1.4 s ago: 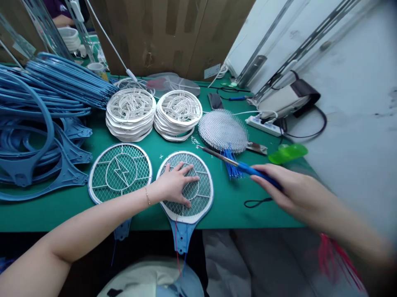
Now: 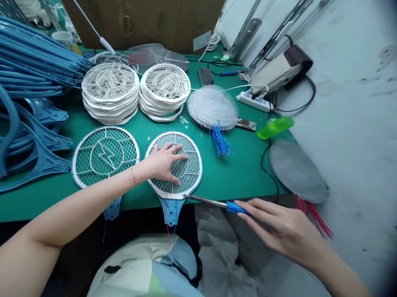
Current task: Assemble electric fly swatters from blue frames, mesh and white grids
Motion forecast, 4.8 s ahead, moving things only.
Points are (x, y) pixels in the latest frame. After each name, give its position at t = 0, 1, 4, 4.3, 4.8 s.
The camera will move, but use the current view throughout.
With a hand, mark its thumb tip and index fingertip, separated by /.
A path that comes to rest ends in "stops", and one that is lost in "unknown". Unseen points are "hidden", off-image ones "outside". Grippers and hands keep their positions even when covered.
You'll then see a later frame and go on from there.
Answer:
blue-handled soldering iron: (228, 206) hidden (251, 140) stops

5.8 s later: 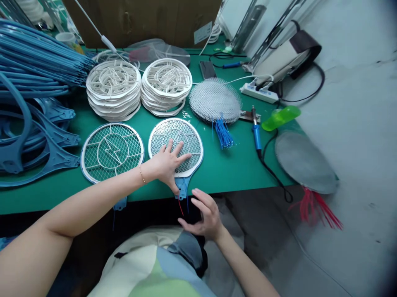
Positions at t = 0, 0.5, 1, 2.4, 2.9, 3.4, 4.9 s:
blue swatter half with white grid and fine mesh: (176, 149) (175, 148) (175, 148) (168, 151) stops
blue swatter half with white lightning grid: (112, 153) (112, 153) (112, 153) (112, 153) (112, 153) (112, 153) (132, 147)
left hand: (180, 195)/(191, 153) (187, 188)/(191, 154) (186, 189)/(191, 153) (126, 189)/(131, 158) (126, 196)/(132, 160) (127, 202)/(132, 157) (92, 159)/(93, 158)
right hand: (181, 215)/(188, 201) (185, 205)/(179, 199) (181, 208)/(176, 207) (131, 209)/(117, 209) (133, 211)/(122, 214) (128, 209)/(123, 209) (192, 144)/(194, 143)

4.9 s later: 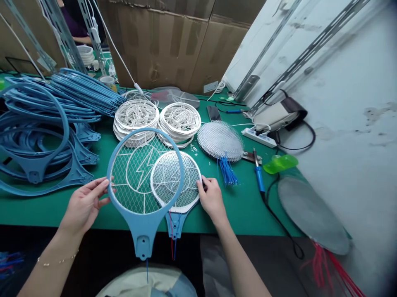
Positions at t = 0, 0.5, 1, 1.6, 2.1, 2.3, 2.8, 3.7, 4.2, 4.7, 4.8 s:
blue swatter half with white lightning grid: (146, 174) (175, 180) stops
left hand: (113, 183)/(112, 180) (153, 179)/(148, 175) (151, 179)/(148, 175) (176, 199)/(179, 181) (176, 201)/(180, 184) (171, 181)/(172, 164) (174, 175)/(166, 154) (179, 165)/(177, 147) (175, 191)/(168, 167) (169, 184)/(159, 157) (169, 186)/(158, 157)
right hand: (199, 179)/(200, 176) (201, 173)/(199, 168) (198, 175)/(199, 170) (197, 175)/(202, 167) (186, 179)/(197, 163) (188, 174)/(196, 162) (181, 161)/(183, 151) (181, 158)/(179, 149) (176, 187)/(189, 168) (187, 178)/(199, 163) (186, 179)/(197, 164)

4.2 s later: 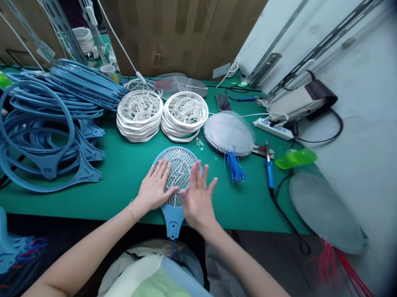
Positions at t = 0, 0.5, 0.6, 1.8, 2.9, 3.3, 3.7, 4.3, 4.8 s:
blue swatter half with white grid and fine mesh: (176, 179) (176, 179) (176, 179) (176, 179) (180, 158) (170, 251) (153, 273) (152, 268) (161, 264)
blue swatter half with white lightning grid: (176, 177) (176, 177) (176, 177) (176, 177) (185, 155) (170, 248) (153, 271) (152, 267) (161, 262)
left hand: (179, 187)/(173, 163) (174, 180)/(163, 153) (174, 182)/(163, 153) (181, 176)/(171, 149) (174, 232)/(176, 192) (169, 238)/(172, 229) (160, 242)/(161, 252) (159, 245)/(157, 251) (163, 250)/(167, 236)
right hand: (181, 183)/(194, 164) (193, 174)/(206, 158) (191, 175)/(204, 159) (185, 155)/(191, 139) (202, 200)/(197, 169) (193, 233)/(181, 219) (175, 244)/(165, 233) (173, 246)/(163, 245) (176, 247)/(170, 246)

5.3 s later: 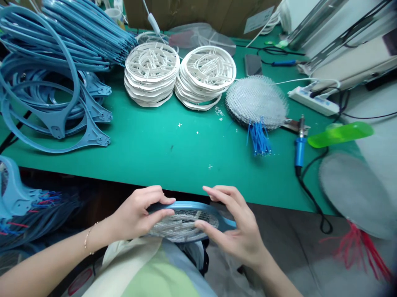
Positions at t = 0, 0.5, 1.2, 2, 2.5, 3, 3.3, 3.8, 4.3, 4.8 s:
blue swatter half with white grid and fine mesh: (183, 222) (179, 220) (189, 196) (156, 115) outside outside outside hidden hidden hidden
blue swatter half with white lightning grid: (183, 220) (179, 218) (189, 194) (156, 115) outside outside outside hidden hidden hidden
empty blue swatter frame: (38, 68) (38, 68) (38, 68) (38, 68) (38, 68) (38, 68) outside (214, 146) (209, 159) (209, 159)
empty blue swatter frame: hidden hidden hidden (37, 126) (37, 126) (37, 126) (37, 126) (14, 117) (139, 147) (139, 148)
left hand: (171, 211)/(174, 206) (163, 208)/(167, 203) (143, 208)/(148, 206) (161, 182)/(166, 189) outside outside (81, 158)/(75, 136) (68, 141)/(47, 107) (153, 180)/(157, 158) (140, 165)/(140, 145)
right hand: (196, 216)/(197, 192) (203, 214)/(202, 213) (254, 197)/(238, 182) (162, 177)/(168, 184) (150, 153)/(152, 153) (59, 116)/(50, 112) (47, 85)/(33, 80) (195, 178)/(201, 175) (235, 104)/(266, 87) (245, 111)/(247, 111)

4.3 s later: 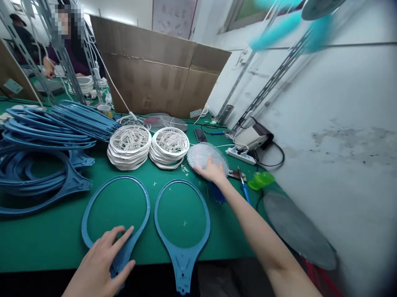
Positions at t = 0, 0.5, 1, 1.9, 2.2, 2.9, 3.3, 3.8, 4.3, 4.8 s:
round wire mesh with blue lead: (208, 159) (207, 160) (207, 158) (218, 153) (216, 154) (181, 187) (173, 191) (166, 191) (164, 194) (133, 201)
round wire mesh with blue lead: hidden hidden hidden (217, 155) (214, 156) (185, 187) (178, 191) (197, 192) (212, 176) (205, 182)
left hand: (128, 254)/(133, 225) (116, 238)/(118, 214) (171, 202)/(174, 191) (203, 145)/(202, 147) (200, 158)/(188, 154) (158, 190)/(157, 182) (147, 193)/(151, 187) (152, 198)/(147, 190) (148, 198)/(141, 189) (114, 212)/(112, 200)
right hand: (194, 167)/(210, 155) (201, 172)/(203, 171) (208, 168)/(207, 169) (239, 177)/(239, 175) (256, 178)/(245, 175) (217, 187)/(219, 186) (202, 193)/(202, 192) (218, 184)/(218, 186) (213, 178)/(214, 181) (208, 196)/(212, 196)

